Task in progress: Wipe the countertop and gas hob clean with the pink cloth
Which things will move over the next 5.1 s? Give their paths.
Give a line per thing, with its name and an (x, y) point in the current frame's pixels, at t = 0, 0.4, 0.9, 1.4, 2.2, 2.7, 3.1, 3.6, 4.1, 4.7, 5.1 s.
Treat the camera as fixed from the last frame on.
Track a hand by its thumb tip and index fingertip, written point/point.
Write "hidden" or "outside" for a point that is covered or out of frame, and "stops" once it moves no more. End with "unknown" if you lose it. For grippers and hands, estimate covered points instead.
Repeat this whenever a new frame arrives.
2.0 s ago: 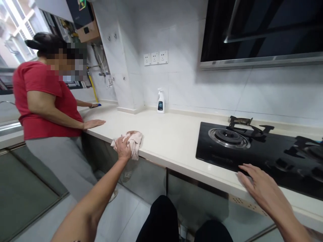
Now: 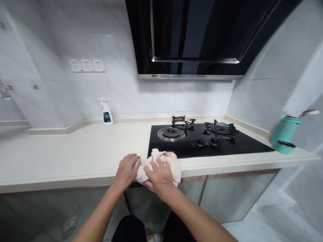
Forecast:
pink cloth: (161, 167) (197, 165) (209, 165) (196, 164) (218, 157) (229, 153) (209, 158) (181, 149) (190, 138) (193, 153) (208, 155)
left hand: (139, 161)/(141, 159) (147, 169)/(145, 162) (151, 173)/(145, 163) (148, 173)/(144, 161) stops
right hand: (144, 182)/(145, 168) (190, 174)/(191, 164) (197, 157)/(198, 156) (192, 168)/(193, 161) unknown

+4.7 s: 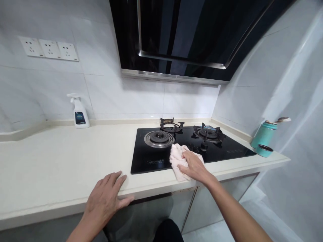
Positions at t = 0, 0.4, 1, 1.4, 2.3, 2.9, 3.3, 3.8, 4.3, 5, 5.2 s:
pink cloth: (184, 161) (199, 164) (194, 167) (192, 170) (192, 172) (192, 170) (191, 171) (189, 172) (178, 172) (198, 172) (199, 169)
left hand: (130, 189)/(126, 177) (131, 190)/(126, 178) (137, 195)/(129, 181) (135, 200)/(128, 180) (136, 199)/(128, 182) (127, 188)/(121, 170) (128, 191)/(126, 182) (127, 192)/(126, 183) (127, 192)/(126, 183) (126, 192)/(126, 183) (121, 189)/(121, 178)
right hand: (179, 164)/(181, 160) (195, 166)/(195, 158) (188, 170)/(189, 164) (186, 174)/(188, 166) (183, 174)/(186, 167) (184, 175)/(186, 165) (185, 173)/(185, 165) (184, 173)/(184, 165) (166, 178)/(168, 166) (190, 174)/(192, 166) (192, 173)/(195, 166)

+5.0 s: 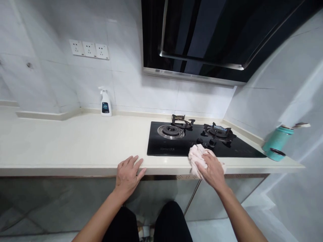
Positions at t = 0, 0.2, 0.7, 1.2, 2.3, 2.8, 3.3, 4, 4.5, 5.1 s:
pink cloth: (204, 161) (206, 159) (204, 161) (203, 164) (184, 142) (147, 151) (181, 157) (214, 157) (183, 156) (201, 161)
right hand: (196, 162)/(199, 156) (198, 161)/(202, 157) (199, 161)/(200, 156) (194, 164)/(195, 155) (174, 140)/(178, 137) (136, 154)/(136, 148) (177, 160)/(176, 154) (207, 154)/(210, 149) (179, 159)/(178, 153) (196, 160)/(197, 155)

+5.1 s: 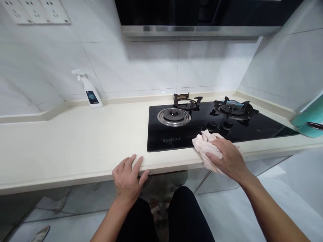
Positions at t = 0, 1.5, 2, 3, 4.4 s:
pink cloth: (213, 151) (212, 148) (171, 151) (168, 157) (168, 154)
left hand: (146, 165)/(142, 156) (146, 165)/(142, 156) (146, 165)/(142, 154) (165, 169)/(160, 155) (175, 166)/(175, 148)
right hand: (207, 150)/(208, 143) (204, 150)/(206, 142) (155, 162)/(162, 149) (200, 147)/(197, 145) (216, 158)/(211, 157)

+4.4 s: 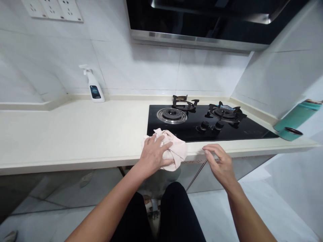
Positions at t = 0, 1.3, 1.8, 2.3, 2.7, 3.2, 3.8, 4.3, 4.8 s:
pink cloth: (166, 149) (158, 148) hidden hidden hidden (135, 133) (141, 112) (128, 110) (128, 124)
left hand: (171, 160)/(171, 144) (158, 155)/(161, 145) unknown
right hand: (207, 152)/(203, 151) (205, 152)/(202, 148) (205, 151)/(202, 146) (205, 151)/(203, 147) (206, 152)/(204, 148) (205, 153)/(204, 149) (204, 158)/(204, 153) unknown

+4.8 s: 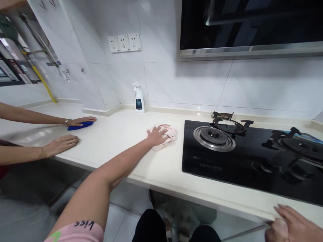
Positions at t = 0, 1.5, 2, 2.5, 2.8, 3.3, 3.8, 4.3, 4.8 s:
pink cloth: (163, 136) (143, 127) (144, 149) (119, 163) (119, 164) (154, 173) (198, 187) (231, 200) (218, 188)
left hand: (169, 137)/(167, 131) (148, 125)/(145, 122) (149, 151)/(150, 142) (116, 164)/(121, 154) (118, 167)/(120, 157) (163, 185)/(156, 168) (213, 208)/(207, 184) (238, 204)/(238, 191) (183, 168)/(183, 158)

